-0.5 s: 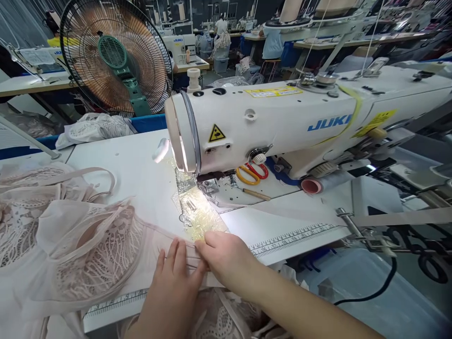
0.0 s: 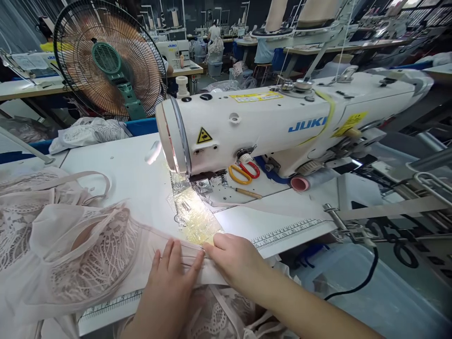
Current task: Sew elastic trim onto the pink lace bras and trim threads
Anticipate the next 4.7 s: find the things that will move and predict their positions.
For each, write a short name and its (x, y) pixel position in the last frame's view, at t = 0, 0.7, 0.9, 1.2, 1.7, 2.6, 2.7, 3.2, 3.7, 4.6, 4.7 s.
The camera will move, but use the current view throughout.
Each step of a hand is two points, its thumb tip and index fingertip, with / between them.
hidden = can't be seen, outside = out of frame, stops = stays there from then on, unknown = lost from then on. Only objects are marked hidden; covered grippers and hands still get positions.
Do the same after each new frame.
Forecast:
pink lace bra: (102, 256) (104, 257) (104, 256) (103, 254) (103, 254) (102, 262) (107, 260) (100, 276) (114, 268) (148, 258) (146, 264)
small flat gray blade: hidden hidden hidden hidden hidden (215, 237) (202, 241) hidden hidden hidden hidden
pale pink elastic trim: (286, 210) (286, 210) (286, 210) (286, 210) (286, 210) (286, 210) (286, 210) (286, 210) (286, 210) (226, 203) (225, 212)
left hand: (189, 291)/(200, 252) (210, 297)/(206, 257) (209, 301)/(213, 254) (210, 299)/(214, 253) (207, 296)/(213, 254) (213, 301)/(217, 261) (214, 308)/(215, 271) (190, 302)/(193, 291) (183, 327)/(199, 295) (191, 330)/(200, 303) (188, 336)/(200, 315)
right hand: (213, 253)/(211, 257) (225, 254)/(219, 255) (221, 250)/(214, 250) (220, 247)/(216, 249) (220, 248)/(219, 251) (228, 249)/(220, 253) (214, 255)/(213, 260) (198, 260)/(196, 270) (206, 249)/(206, 257) (232, 214)/(226, 218) (226, 223)/(225, 230)

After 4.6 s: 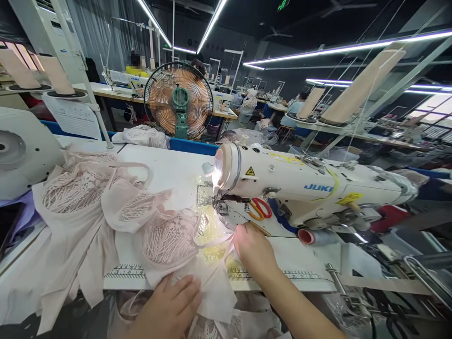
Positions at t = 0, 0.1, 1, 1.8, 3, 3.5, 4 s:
pink lace bra: (169, 245) (169, 248) (159, 243) (175, 253) (159, 248) (165, 251) (167, 250)
pale pink elastic trim: (237, 229) (234, 237) (278, 236) (243, 249) hidden hidden hidden
left hand: (190, 323)/(204, 301) (194, 319)/(205, 308) (190, 274)/(197, 251) (237, 276)/(241, 279) (233, 282)/(236, 287) (238, 288)/(241, 285) (185, 241)/(183, 224)
right hand: (247, 236)/(240, 237) (240, 242)/(238, 247) (306, 233)/(304, 231) (260, 253)/(257, 256) unknown

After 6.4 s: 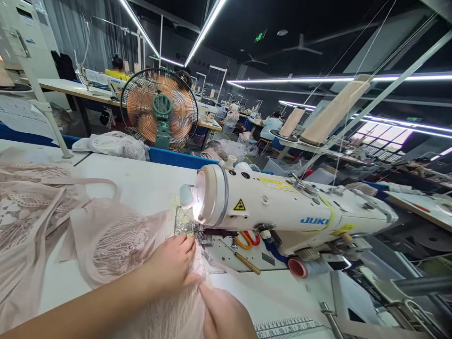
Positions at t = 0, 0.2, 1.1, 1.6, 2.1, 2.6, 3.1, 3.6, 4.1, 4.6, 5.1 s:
pink lace bra: (159, 273) (160, 272) (159, 270) (161, 261) (162, 256) (160, 249) (160, 239) (163, 226) (168, 227) (175, 224) (172, 217)
pale pink elastic trim: (265, 297) (265, 297) (265, 297) (268, 295) (267, 293) (268, 291) (274, 289) (271, 285) (272, 285) (274, 287) (268, 295)
left hand: (200, 275)/(197, 244) (201, 274)/(197, 245) (180, 313)/(198, 272) (179, 295)/(196, 265) (179, 283)/(195, 258) (179, 274)/(195, 252) (177, 271)/(191, 269) (169, 251)/(189, 251) (172, 234)/(193, 236) (181, 251)/(188, 246) (175, 335)/(199, 289)
right hand: (210, 314)/(198, 295) (212, 311)/(198, 291) (209, 299)/(198, 283) (206, 294)/(196, 275) (204, 288)/(196, 269) (203, 282)/(196, 267) (201, 272)/(197, 255) (208, 284)/(199, 242) (207, 286)/(199, 243) (211, 290)/(202, 279) (218, 307)/(212, 296)

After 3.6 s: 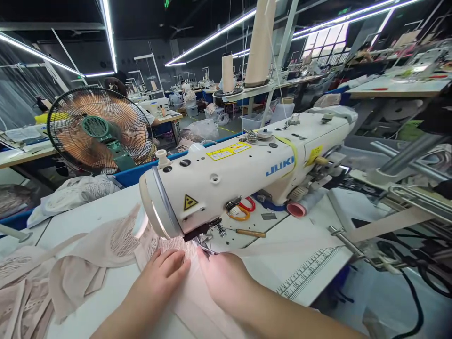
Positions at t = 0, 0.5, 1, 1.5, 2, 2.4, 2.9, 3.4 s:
pink lace bra: (152, 256) (168, 251) (159, 248) (145, 249) (141, 246) (141, 242) (137, 238) (129, 232)
pale pink elastic trim: (279, 247) (284, 244) (279, 249) (263, 273) (254, 274) (250, 273) (246, 271) (237, 268)
left hand: (171, 276)/(191, 262) (167, 257)/(188, 247) (180, 270)/(188, 259) outside/(216, 294) (200, 334)/(214, 287) outside/(222, 302) outside/(223, 308) (189, 322)/(216, 294)
right hand: (222, 284)/(199, 247) (222, 286)/(198, 248) (224, 291)/(213, 284) (241, 298)/(231, 291) (245, 303)/(229, 301) (247, 303)/(230, 302) (242, 301)/(227, 296) (234, 293)/(222, 288)

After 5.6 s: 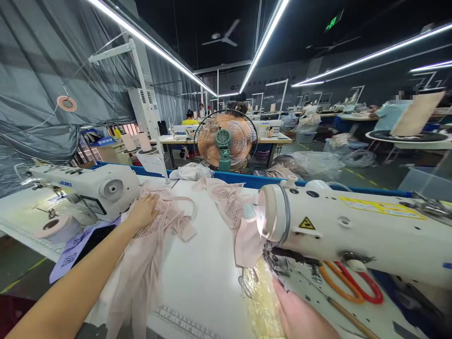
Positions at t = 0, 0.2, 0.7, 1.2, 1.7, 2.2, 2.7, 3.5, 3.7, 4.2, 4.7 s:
pink lace bra: (147, 226) (147, 223) (120, 232) (160, 289) (188, 289) (191, 292) (196, 281) (203, 300) (202, 305) stops
left hand: (158, 209)/(159, 200) (161, 206)/(160, 200) (136, 190)/(118, 198) (172, 238)/(165, 244) (189, 246)/(192, 241) (199, 244)/(193, 243) (194, 235)/(192, 235) (150, 324)/outside (145, 327)/outside (148, 306)/(159, 307) (131, 332)/(154, 325)
right hand: (283, 299)/(269, 278) (284, 300)/(271, 279) (217, 304)/(216, 294) (206, 305)/(201, 275) (221, 298)/(227, 314) (235, 296)/(237, 310) (238, 336)/(234, 282) outside outside outside outside

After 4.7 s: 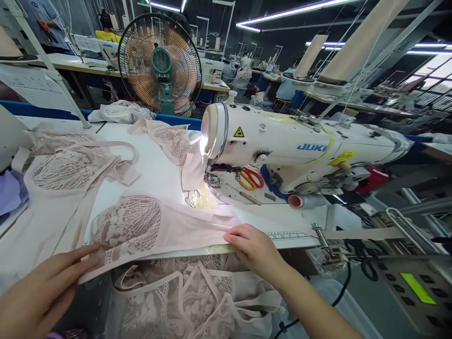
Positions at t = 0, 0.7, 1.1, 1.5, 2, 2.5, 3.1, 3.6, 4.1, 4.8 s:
pink lace bra: (152, 228) (156, 226) (156, 227) (159, 223) (159, 221) (161, 222) (158, 221) (159, 230) (160, 230) (168, 237)
left hand: (69, 286)/(100, 266) (162, 250)/(162, 247) (159, 253)/(163, 248) (159, 249)/(164, 243) (155, 241)/(155, 244) (152, 241)/(153, 242) (148, 248)/(155, 247) (152, 264)/(154, 255) (153, 259)/(158, 251) unknown
right hand: (232, 241)/(224, 242) (232, 230)/(226, 235) (234, 235)/(229, 242) (240, 230)/(231, 234) (226, 234)/(224, 243) (199, 251)/(196, 253) (160, 262)/(161, 248) (160, 259)/(160, 264) (166, 255)/(163, 262) (222, 245)/(218, 246)

